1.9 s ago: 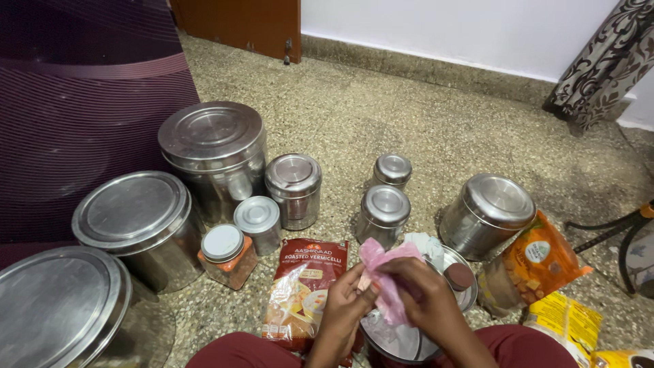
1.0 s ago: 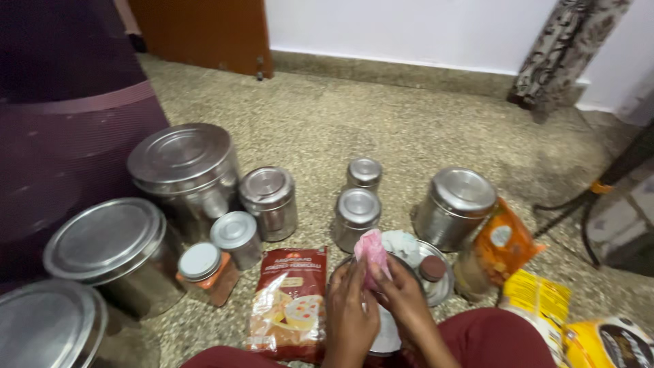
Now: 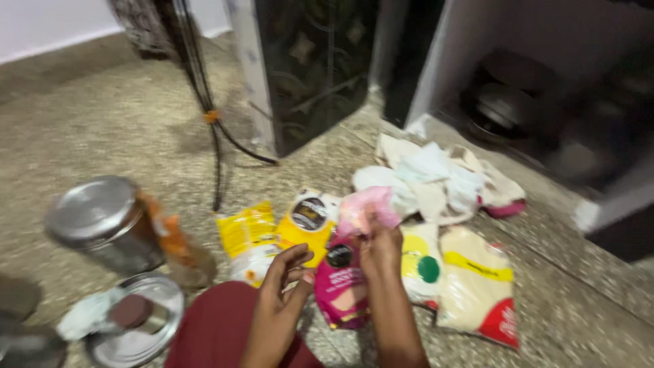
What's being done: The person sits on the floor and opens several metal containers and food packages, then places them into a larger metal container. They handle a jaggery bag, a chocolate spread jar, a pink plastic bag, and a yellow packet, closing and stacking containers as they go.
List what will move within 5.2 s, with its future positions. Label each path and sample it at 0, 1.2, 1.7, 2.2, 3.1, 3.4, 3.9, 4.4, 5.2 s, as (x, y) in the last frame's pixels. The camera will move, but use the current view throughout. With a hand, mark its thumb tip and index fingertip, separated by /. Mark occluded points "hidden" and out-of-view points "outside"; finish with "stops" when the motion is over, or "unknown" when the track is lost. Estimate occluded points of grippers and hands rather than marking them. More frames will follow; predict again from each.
pink plastic bag: (366, 211) (467, 180) (467, 180) hidden hidden hidden hidden hidden hidden
yellow and clear food packet: (250, 241) (250, 241) (250, 241) (250, 241) (250, 241) (250, 241) (250, 241) (250, 241) (269, 248)
left hand: (310, 278)/(303, 250) (330, 273)/(328, 251) (153, 309)/(145, 283) outside outside outside outside (148, 350)/(142, 323) (246, 296)/(250, 284)
right hand: (370, 214)/(374, 206) (392, 192)/(396, 170) (206, 259)/(189, 233) outside/(108, 353) outside outside/(102, 359) outside/(86, 363) (281, 253)/(297, 264) (282, 260)/(279, 283)

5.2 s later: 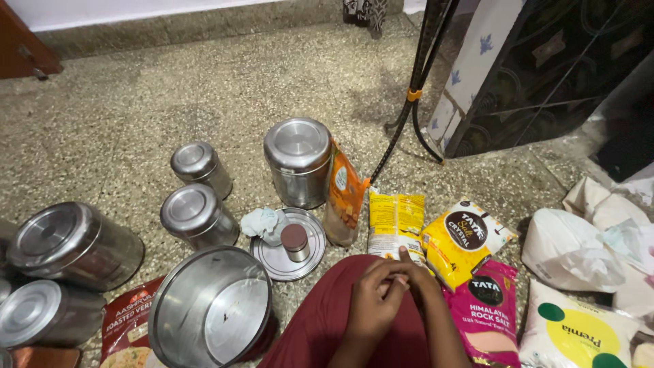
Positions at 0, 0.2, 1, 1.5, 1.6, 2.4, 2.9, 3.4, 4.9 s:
yellow and clear food packet: (395, 229) (392, 228) (438, 226) (190, 305) (144, 310) (217, 333) (231, 345) (247, 323) (236, 333)
yellow and white Tata crystal salt packet: (463, 240) (463, 240) (463, 240) (463, 240) (463, 240) (463, 240) (463, 240) (463, 240) (429, 202)
left hand: (402, 277)/(409, 268) (398, 277)/(405, 266) (359, 265)/(376, 254) (128, 329)/(138, 296) (105, 339)/(97, 312) (206, 326)/(206, 307) (228, 327)/(237, 325) (243, 317)/(244, 318) (331, 251)/(346, 246)
right hand: (403, 247)/(389, 265) (408, 248)/(397, 253) (449, 221)/(441, 229) (273, 284)/(263, 272) (247, 284)/(248, 272) (230, 307)/(223, 285) (238, 329)/(242, 321) (352, 224)/(353, 215) (444, 219)/(448, 203)

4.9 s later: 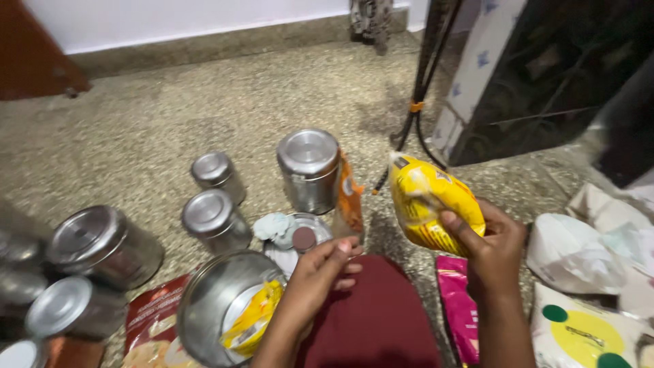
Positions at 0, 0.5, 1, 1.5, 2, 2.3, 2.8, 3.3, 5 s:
yellow and white Tata crystal salt packet: (434, 206) (159, 298) (189, 259) (194, 309) (219, 305) (226, 307) (220, 308) (219, 312) (214, 314)
left hand: (344, 246)/(357, 244) (149, 264)/(175, 245) (196, 294)/(161, 262) (199, 312)/(186, 284) (211, 304)/(211, 293) (214, 294)/(218, 292) (213, 310)/(213, 299) (203, 304)/(202, 288) outside
right hand: (447, 219)/(450, 204) (259, 338)/(216, 320) (222, 285)/(234, 230) (223, 301)/(212, 276) (234, 287)/(230, 279) (234, 289)/(228, 281) (234, 291)/(233, 290) (236, 292)/(227, 287) (241, 298)/(222, 280)

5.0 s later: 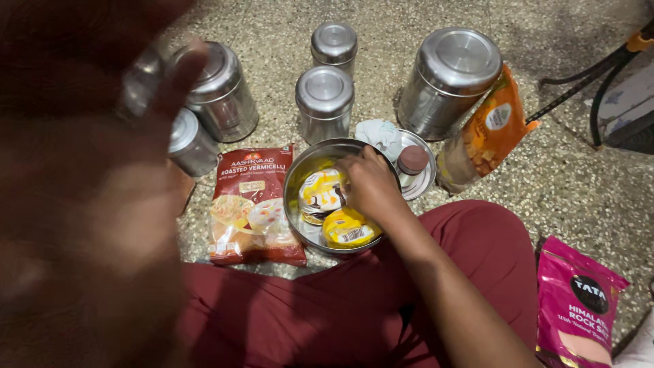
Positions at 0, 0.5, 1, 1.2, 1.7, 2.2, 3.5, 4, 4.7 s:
yellow and white Tata crystal salt packet: (323, 192) (323, 195) (324, 197) (323, 188) (330, 187) (328, 185) (345, 173) (349, 186) (338, 185)
orange jaggery pouch: (485, 133) (485, 133) (485, 133) (485, 133) (485, 133) (485, 133) (482, 132) (491, 148) (486, 142)
right hand: (351, 189)/(337, 164) (340, 196)/(340, 183) (337, 187)/(335, 169) (335, 183)/(333, 155) (345, 187)/(331, 162) (338, 195)/(333, 164) (490, 136)/(499, 142) (507, 149)/(547, 139) (355, 161)/(339, 158)

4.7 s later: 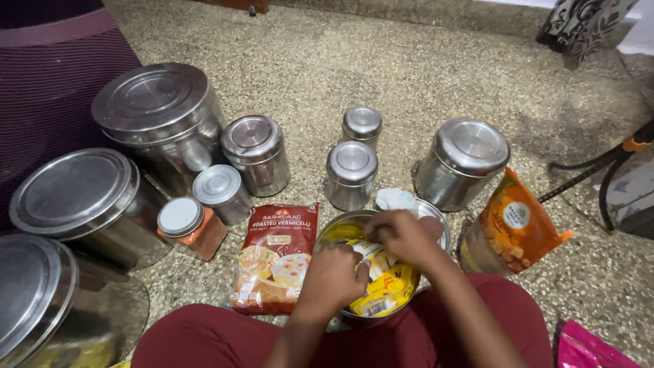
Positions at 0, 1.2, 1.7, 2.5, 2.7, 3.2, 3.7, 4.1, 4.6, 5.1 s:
yellow and white Tata crystal salt packet: (370, 258) (349, 279) (351, 270) stops
small brown jar: (430, 230) (430, 230) (430, 230) (428, 233) (435, 209) (350, 243) (344, 247) (357, 237) stops
small crumpled white bag: (396, 201) (396, 201) (396, 201) (396, 201) (396, 201) (396, 201) (396, 201) (396, 201) (392, 203) (409, 205)
left hand: (366, 265)/(354, 269) (323, 231)/(321, 214) (323, 231)/(320, 213) (324, 231)/(322, 219) (330, 222)/(324, 219) (318, 219)/(318, 217) (318, 222)/(317, 218) (328, 225)/(320, 219) (328, 227)/(322, 219) (327, 223)/(317, 217)
right hand: (384, 234)/(368, 230) (337, 257)/(341, 258) (424, 197)/(426, 190) (418, 235)/(432, 229) (435, 205)/(453, 195) (362, 229)/(363, 217) (360, 252)/(350, 225) (399, 205)/(403, 193) (403, 223)/(399, 192) (412, 217)/(419, 206)

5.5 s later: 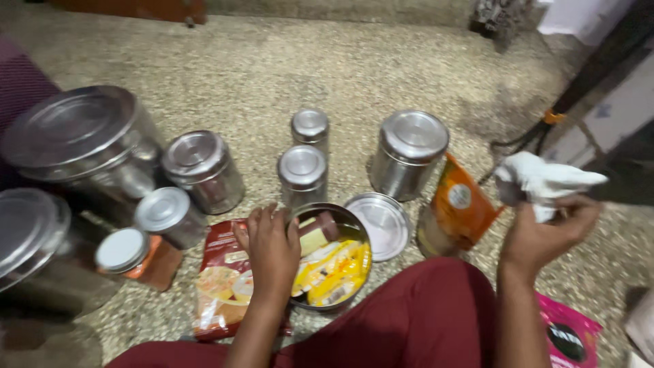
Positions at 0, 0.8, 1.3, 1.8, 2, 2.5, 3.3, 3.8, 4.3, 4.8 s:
small crumpled white bag: (547, 182) (481, 239) stops
flat round steel lid: (377, 227) (377, 227) (373, 223) (373, 220) (372, 219) (397, 197) (326, 234) (325, 245) (318, 243) (314, 244)
left hand: (295, 220)/(285, 209) (436, 236)/(441, 207) (341, 227)/(351, 203) (338, 236)/(350, 215) (336, 235)/(347, 213) (289, 210)/(290, 189) (286, 226)/(267, 215) (289, 238)/(273, 223) (277, 224)/(272, 222) (275, 221)/(259, 218)
right hand: (523, 203)/(551, 208) (506, 221)/(520, 204) (362, 243)/(363, 239) (354, 249)/(358, 248) (354, 250)/(357, 241) (397, 211)/(402, 204) (369, 223)/(381, 229) (358, 225)/(374, 237) (337, 194)/(343, 194) (338, 199)/(345, 195)

